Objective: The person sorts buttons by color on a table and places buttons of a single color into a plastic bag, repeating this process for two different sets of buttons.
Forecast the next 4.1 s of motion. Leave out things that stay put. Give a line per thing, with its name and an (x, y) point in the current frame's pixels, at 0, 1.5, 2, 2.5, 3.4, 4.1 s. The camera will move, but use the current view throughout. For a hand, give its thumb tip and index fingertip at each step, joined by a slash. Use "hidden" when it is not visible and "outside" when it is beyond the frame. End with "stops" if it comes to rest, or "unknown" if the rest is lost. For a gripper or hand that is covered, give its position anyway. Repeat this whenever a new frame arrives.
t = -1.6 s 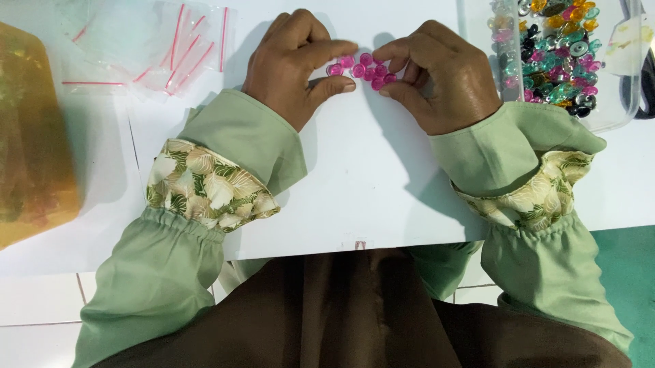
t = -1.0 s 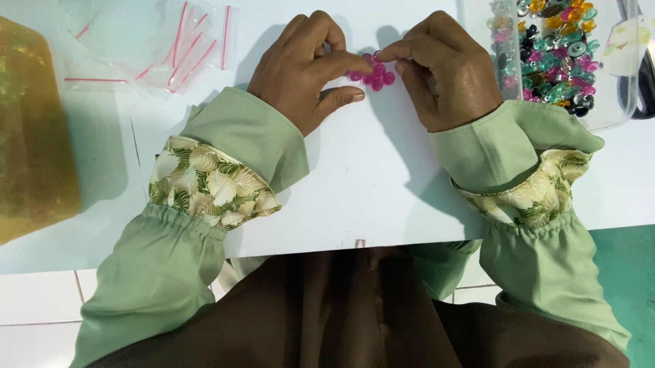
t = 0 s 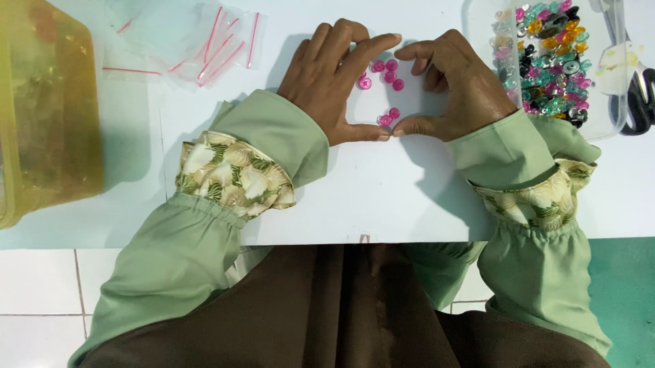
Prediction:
bunch of pink buttons: (385, 87) (361, 91) stops
small clear zip bag with red seal: hidden hidden hidden (201, 74) (335, 89) (339, 92)
left hand: (389, 140)/(393, 40) (344, 114)/(337, 71) (216, 90)/(139, 17) (231, 91)/(131, 9) (330, 82)/(327, 88) (333, 100)/(322, 102)
right hand: (394, 134)/(403, 58) (394, 84)/(403, 66) (249, 68)/(204, 45) (198, 57)/(188, 54) (349, 82)/(357, 71) (351, 80)/(355, 82)

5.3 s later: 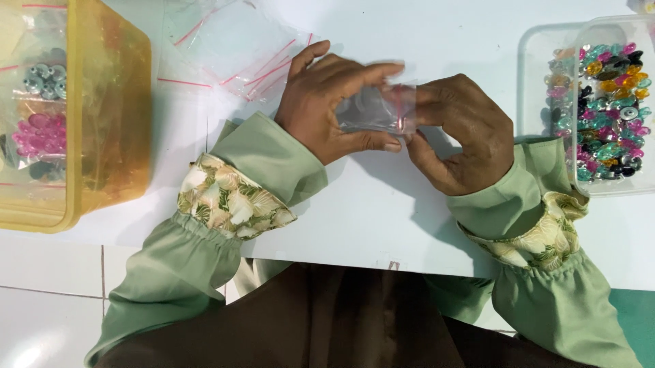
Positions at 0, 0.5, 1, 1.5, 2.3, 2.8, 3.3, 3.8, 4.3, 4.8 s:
bunch of pink buttons: (418, 101) (418, 101) (418, 101) (418, 101) (463, 83) (403, 117) (419, 106) (432, 96) (444, 88) (410, 107)
small clear zip bag with red seal: (377, 109) (376, 106) (386, 94) (376, 78) (404, 113) (399, 120) (385, 82) (389, 89) (395, 99) (406, 113)
left hand: (399, 149)/(398, 72) (399, 111)/(396, 74) (403, 95)/(391, 65) (396, 97)/(392, 52) (417, 140)/(428, 91) (416, 150)/(420, 99) (396, 103)/(401, 51) (400, 110)/(407, 60) (409, 123)/(416, 72) (415, 144)/(421, 89)
right hand: (411, 125)/(406, 121) (394, 128)/(395, 102) (382, 148)/(392, 92) (432, 116)/(434, 70) (459, 75)/(451, 69) (421, 124)/(419, 115) (412, 100)/(400, 93) (425, 92)/(419, 91) (450, 79)/(439, 71) (432, 106)/(433, 100)

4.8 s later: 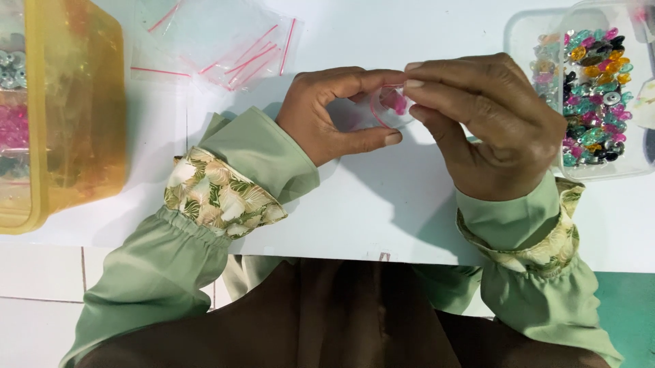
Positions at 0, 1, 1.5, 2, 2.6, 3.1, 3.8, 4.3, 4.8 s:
bunch of pink buttons: (393, 99) (372, 108) (385, 115) (380, 117) (375, 126) (418, 103) (392, 111) (417, 75) (387, 100)
small clear zip bag with red seal: (389, 105) (403, 81) (405, 86) (392, 100) (389, 107) (438, 66) (406, 76) (450, 54) (399, 69)
left hand: (399, 137)/(404, 81) (399, 129)/(405, 87) (402, 123)/(409, 96) (387, 93)/(397, 88) (386, 95)/(395, 91) (382, 79)/(385, 51) (401, 123)/(410, 74) (395, 98)/(390, 44) (393, 110)/(412, 69)
right hand: (414, 98)/(414, 91) (458, 73)/(463, 47) (446, 74)/(473, 43) (414, 97)/(430, 61) (415, 95)/(418, 98) (458, 57)/(463, 61) (425, 77)/(429, 77) (438, 64)/(449, 64) (420, 83)/(441, 46)

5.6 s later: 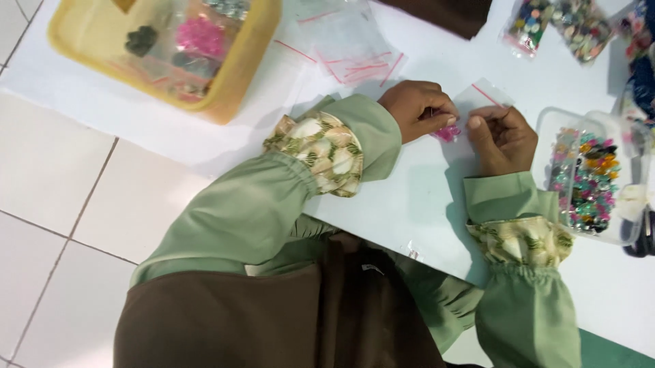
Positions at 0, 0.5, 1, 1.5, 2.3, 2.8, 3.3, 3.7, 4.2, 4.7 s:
bunch of pink buttons: (446, 133) (383, 140) (144, 31) hidden hidden hidden hidden hidden hidden hidden
small clear zip bag with red seal: (469, 110) (405, 115) (153, 26) hidden hidden hidden hidden hidden hidden hidden
left hand: (452, 120)/(457, 121) (381, 130)/(386, 129) (100, 28)/(141, 16) (192, 26)/outside (593, 186)/(618, 184) (568, 177)/(576, 184) (609, 177)/(620, 179) (640, 171)/outside (650, 156)/(654, 154) (514, 125)/(529, 123)
right hand: (474, 117)/(473, 115) (408, 116)/(414, 110) (212, 41)/(168, 31) (288, 100)/(285, 49) (641, 195)/(637, 180) (590, 212)/(590, 199) (576, 209)/(566, 193) (595, 201)/(600, 189) (574, 187)/(570, 182) (578, 180)/(581, 170)

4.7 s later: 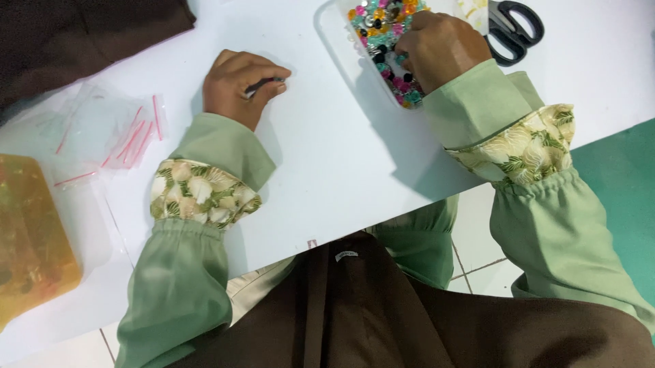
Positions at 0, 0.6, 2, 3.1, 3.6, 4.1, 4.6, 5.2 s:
bunch of teal buttons: hidden (286, 81) (248, 75) (248, 75) (248, 75) (248, 75) (244, 78) (275, 74)
single pink button: (278, 80) (250, 82) (379, 33) hidden hidden hidden hidden hidden
left hand: (284, 81)/(287, 73) (273, 99)/(258, 62) (347, 44)/(352, 13) (388, 13)/(386, 19) (348, 3)/outside (254, 84)/(250, 80) (253, 104)/(234, 64) (254, 105)/(228, 53)
right hand: (406, 52)/(400, 43) (293, 80)/(287, 74) (381, 33)/(377, 21) (412, 36)/(398, 41) (417, 30)/(400, 30) (403, 33)/(392, 29) (270, 75)/(249, 68) (274, 69)/(253, 42)

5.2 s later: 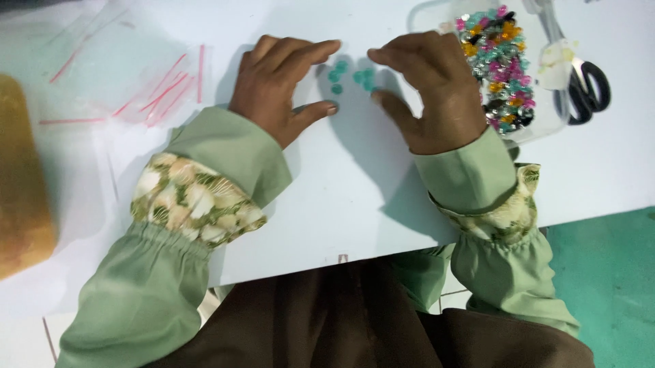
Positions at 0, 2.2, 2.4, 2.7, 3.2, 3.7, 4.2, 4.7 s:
bunch of teal buttons: (352, 77) (352, 77) (352, 77) (352, 64) (338, 48) (354, 48) (356, 54) (361, 56)
left hand: (334, 110)/(337, 49) (513, 52)/(523, 40) (401, 49)/(409, 41) (319, 79)/(325, 67) (343, 106)/(317, 4) (344, 101)/outside (353, 98)/(355, 12) (374, 82)/(385, 1)

